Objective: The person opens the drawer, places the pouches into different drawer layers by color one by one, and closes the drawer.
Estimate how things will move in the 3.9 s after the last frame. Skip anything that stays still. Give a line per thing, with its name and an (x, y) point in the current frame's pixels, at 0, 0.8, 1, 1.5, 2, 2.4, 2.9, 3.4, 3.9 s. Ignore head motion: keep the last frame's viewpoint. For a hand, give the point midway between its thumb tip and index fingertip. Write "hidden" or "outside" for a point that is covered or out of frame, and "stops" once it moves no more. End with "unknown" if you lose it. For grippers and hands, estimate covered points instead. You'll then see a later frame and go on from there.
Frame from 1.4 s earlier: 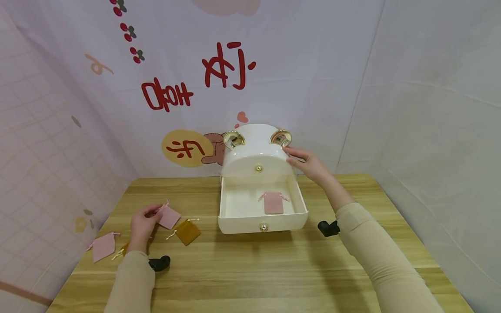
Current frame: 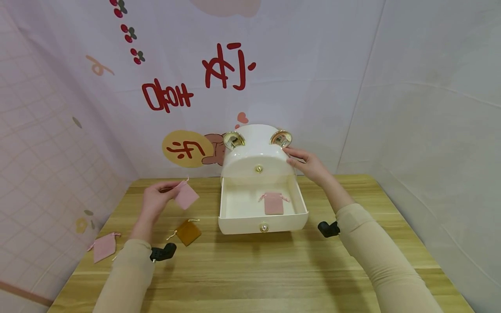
pink drawstring pouch: (186, 196) (208, 186) (217, 186) (236, 187) (250, 193) (253, 198) (250, 208) stops
left hand: (178, 186) (204, 174) (213, 174) (235, 173) (251, 180) (255, 186) (253, 183) (237, 178) (207, 178)

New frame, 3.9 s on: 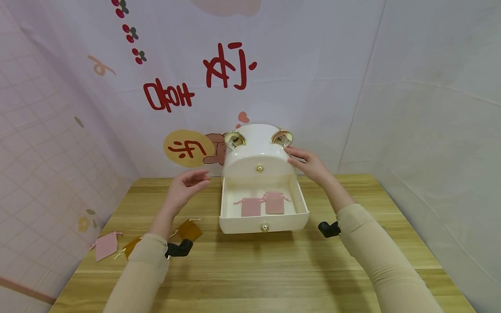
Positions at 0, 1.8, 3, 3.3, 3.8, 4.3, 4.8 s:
left hand: (208, 177) (123, 209) (109, 236) (108, 239) (107, 242) (106, 242) (100, 239)

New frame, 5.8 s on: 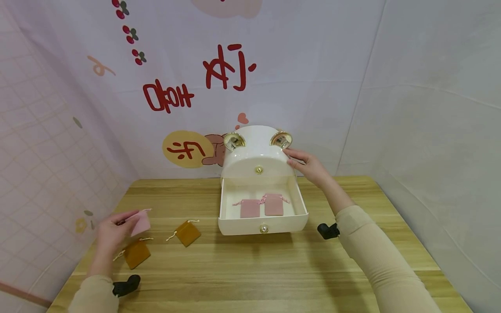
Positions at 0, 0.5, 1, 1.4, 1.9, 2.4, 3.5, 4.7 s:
pink drawstring pouch: (139, 223) (164, 208) (193, 197) (210, 192) (235, 186) (258, 194) (259, 205) (259, 205)
left hand: (135, 214) (163, 200) (193, 189) (212, 182) (237, 176) (262, 184) (269, 194) (262, 234)

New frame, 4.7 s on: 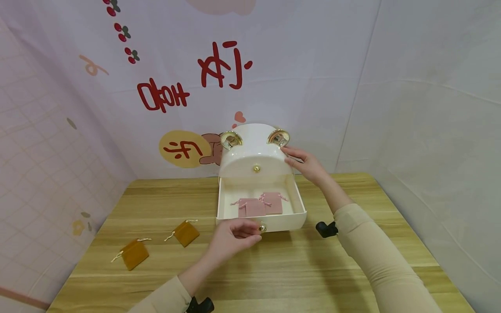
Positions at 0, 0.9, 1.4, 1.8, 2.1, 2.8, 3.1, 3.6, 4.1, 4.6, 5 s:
white rectangular drawer with gold knob: (261, 208) (261, 208) (261, 207) (259, 205) (258, 201) (258, 191) (258, 189) (257, 187) stops
left hand: (260, 234) (264, 234) (264, 231) (262, 227) (261, 220) (260, 202) (260, 198) (260, 192) stops

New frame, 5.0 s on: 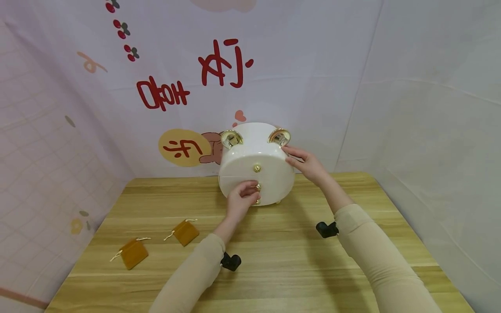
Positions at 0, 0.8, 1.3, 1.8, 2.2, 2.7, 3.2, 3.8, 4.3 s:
white round-bottomed drawer with gold knob: (260, 198) (260, 198) (260, 198) (258, 197) (257, 198) (258, 198) (257, 200) (259, 204) (260, 210)
left hand: (258, 189) (256, 203) (259, 205) (259, 203) (259, 203) (259, 203) (259, 206) (261, 216) (262, 226)

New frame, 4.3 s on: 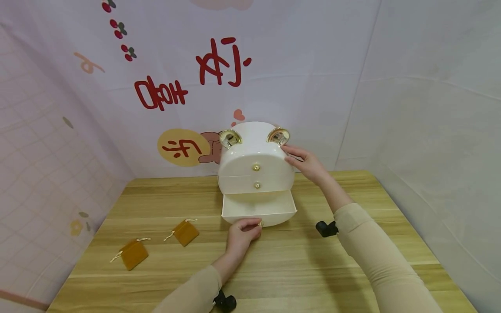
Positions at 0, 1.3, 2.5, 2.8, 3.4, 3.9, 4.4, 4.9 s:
left hand: (262, 226) (263, 248) (231, 224) (213, 213) (193, 209) (184, 212) (184, 217) (183, 222)

